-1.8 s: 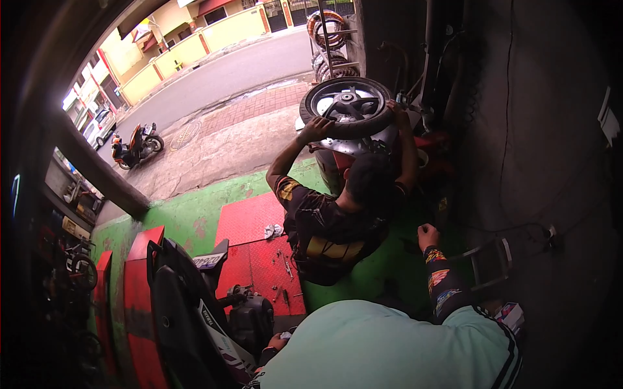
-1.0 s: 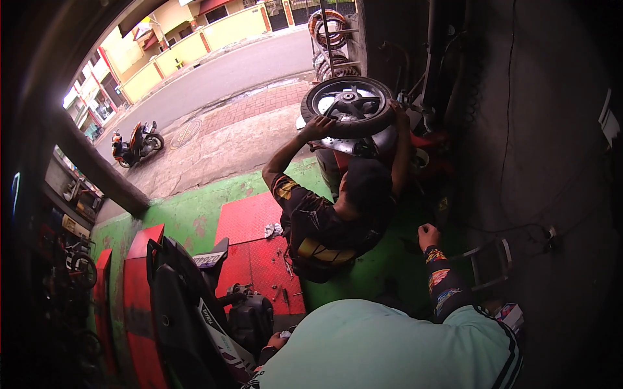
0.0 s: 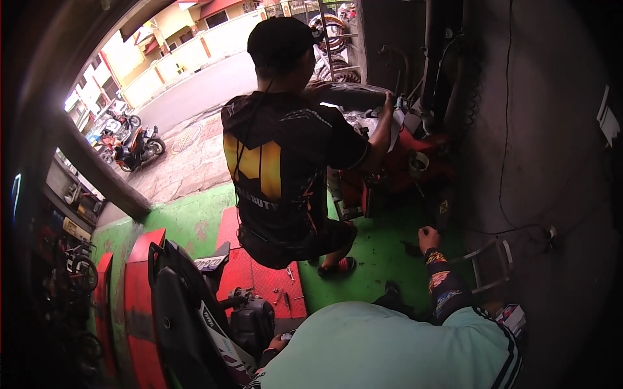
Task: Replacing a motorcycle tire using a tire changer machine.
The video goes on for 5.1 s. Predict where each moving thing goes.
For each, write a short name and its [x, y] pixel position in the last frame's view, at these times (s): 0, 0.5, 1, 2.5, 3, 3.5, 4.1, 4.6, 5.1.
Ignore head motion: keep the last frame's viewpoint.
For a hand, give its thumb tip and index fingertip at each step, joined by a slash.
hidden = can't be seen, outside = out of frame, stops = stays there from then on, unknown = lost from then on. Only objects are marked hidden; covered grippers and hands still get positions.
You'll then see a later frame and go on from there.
motorcycle wheel with black tire: [350, 96] [350, 96] [350, 96] [350, 96] [274, 35] [291, 48] [326, 65] [334, 80] [323, 74]
small crumpled gray-white rag: [286, 337] [285, 336] [282, 328] [325, 133] [297, 117] [290, 135] [284, 148] [252, 185] [246, 185]
left hand: [291, 338]/[287, 335] [290, 338]/[286, 334] [286, 329]/[284, 326] [324, 136]/[328, 133] [308, 81]/[327, 77] [310, 122]/[320, 107] [284, 151]/[288, 144] [255, 183]/[253, 183] [249, 183]/[248, 183]
right hand: [421, 229]/[423, 231] [421, 229]/[422, 231] [422, 231]/[424, 234] [414, 206]/[417, 205] [305, 48]/[324, 27] [323, 58]/[341, 38] [340, 45]/[358, 32] [351, 42]/[361, 34] [345, 44]/[357, 32]

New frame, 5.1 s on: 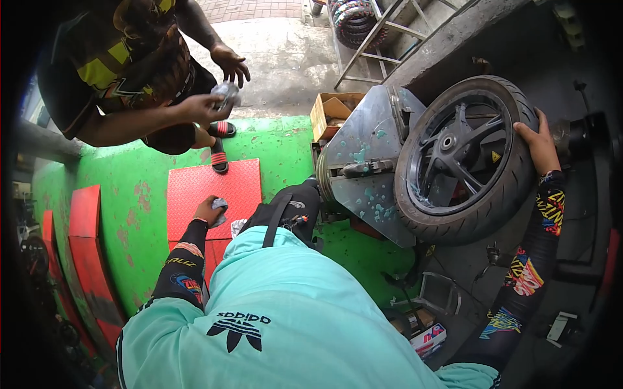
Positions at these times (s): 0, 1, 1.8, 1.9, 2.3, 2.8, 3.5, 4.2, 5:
motorcycle wheel with black tire: [462, 156] [467, 141] [478, 139] [477, 138] [483, 141] [451, 155] [432, 147] [428, 154] [430, 155]
small crumpled gray-white rag: [219, 209] [410, 69] hidden hidden hidden [387, 101] [411, 69] [411, 73] [405, 72]
left hand: [225, 208]/[220, 200] [421, 78]/[431, 60] [459, 81]/[481, 64] [462, 80]/[482, 63] [471, 84]/[486, 66] [397, 106]/[405, 93] [419, 89]/[401, 89] [424, 93]/[400, 95] [427, 99]/[399, 89]
right hand: [520, 124]/[534, 109] [516, 152]/[538, 121] [524, 141]/[540, 134] [525, 140]/[542, 133] [522, 182]/[551, 170] [486, 231]/[496, 232] [485, 184]/[475, 199] [478, 190]/[467, 210] [476, 191]/[466, 209]

